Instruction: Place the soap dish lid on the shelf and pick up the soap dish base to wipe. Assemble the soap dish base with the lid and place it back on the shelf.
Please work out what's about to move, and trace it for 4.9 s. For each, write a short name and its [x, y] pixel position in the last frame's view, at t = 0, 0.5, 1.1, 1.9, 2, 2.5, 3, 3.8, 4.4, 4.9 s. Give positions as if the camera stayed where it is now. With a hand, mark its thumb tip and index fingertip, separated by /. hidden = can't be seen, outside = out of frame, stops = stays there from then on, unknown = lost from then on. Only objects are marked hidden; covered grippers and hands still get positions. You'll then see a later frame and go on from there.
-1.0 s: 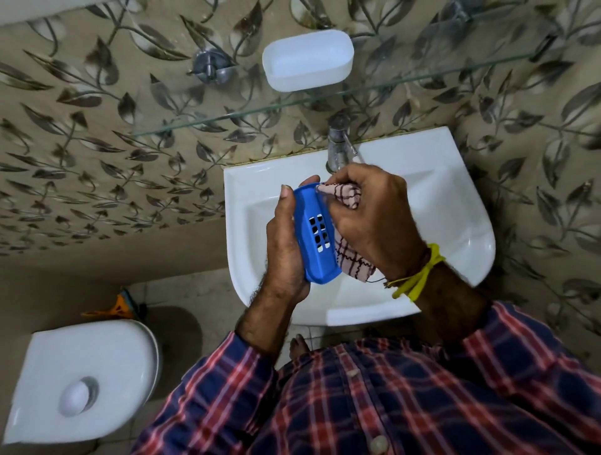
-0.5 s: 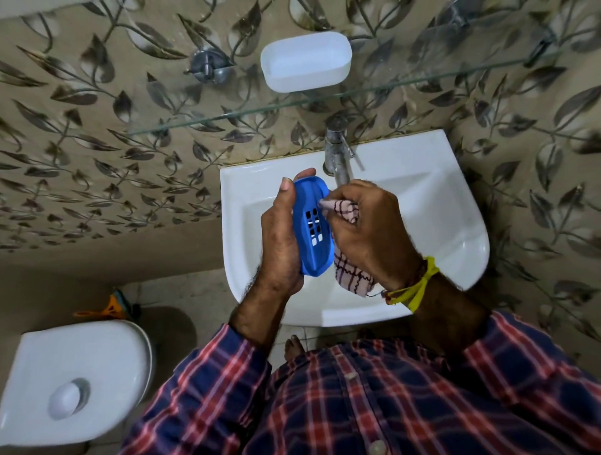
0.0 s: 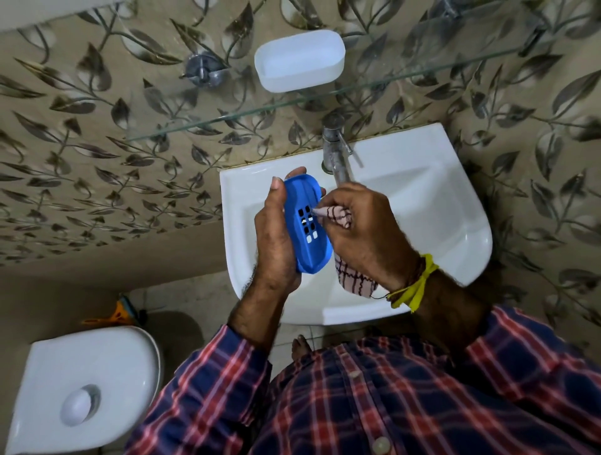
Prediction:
blue soap dish base: [307, 223] [298, 217] [300, 210] [305, 226] [303, 226] [308, 247] [271, 253] [245, 228] [282, 222] [278, 173]
pink checkered cloth: [349, 263] [351, 272] [358, 274] [351, 277] [364, 272] [369, 244] [292, 217] [251, 177] stops
left hand: [282, 180]/[312, 177] [268, 177]/[303, 171] [267, 174]/[298, 163] [282, 189]/[303, 183] [282, 188]/[301, 184] [330, 230]/[317, 228] [298, 258]/[266, 236] [267, 217]/[251, 221] [285, 209]/[290, 199] [237, 134]/[285, 140]
right hand: [322, 209]/[322, 207] [321, 223]/[319, 221] [326, 228]/[327, 228] [315, 267]/[309, 263] [324, 245]/[320, 240] [357, 219]/[362, 219] [289, 195]/[293, 198] [279, 194]/[283, 187] [314, 122]/[314, 110] [297, 25]/[313, 4]

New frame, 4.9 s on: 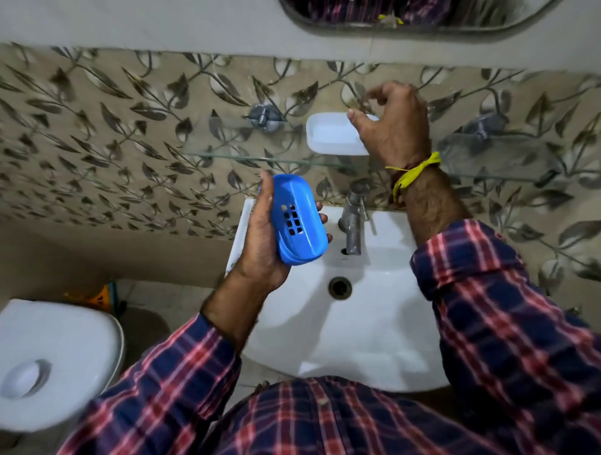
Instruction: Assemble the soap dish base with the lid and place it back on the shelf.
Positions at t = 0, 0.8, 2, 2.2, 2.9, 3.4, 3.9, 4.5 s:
blue soap dish base: [297, 220] [287, 225] [298, 268] [296, 270] [294, 268] [297, 263] [301, 251] [345, 199]
white soap dish lid: [340, 133] [345, 211] [318, 265] [316, 267] [311, 267] [314, 264] [316, 237] [349, 169]
left hand: [273, 178]/[312, 194] [290, 184]/[292, 181] [305, 238]/[304, 221] [301, 239]/[301, 221] [300, 236]/[303, 222] [296, 230]/[308, 223] [293, 212]/[297, 208] [318, 151]/[325, 162]
right hand: [350, 109]/[368, 97] [340, 236]/[334, 215] [306, 266]/[327, 236] [304, 266]/[324, 236] [299, 266]/[320, 237] [301, 263]/[317, 235] [337, 251]/[338, 240] [372, 163]/[390, 163]

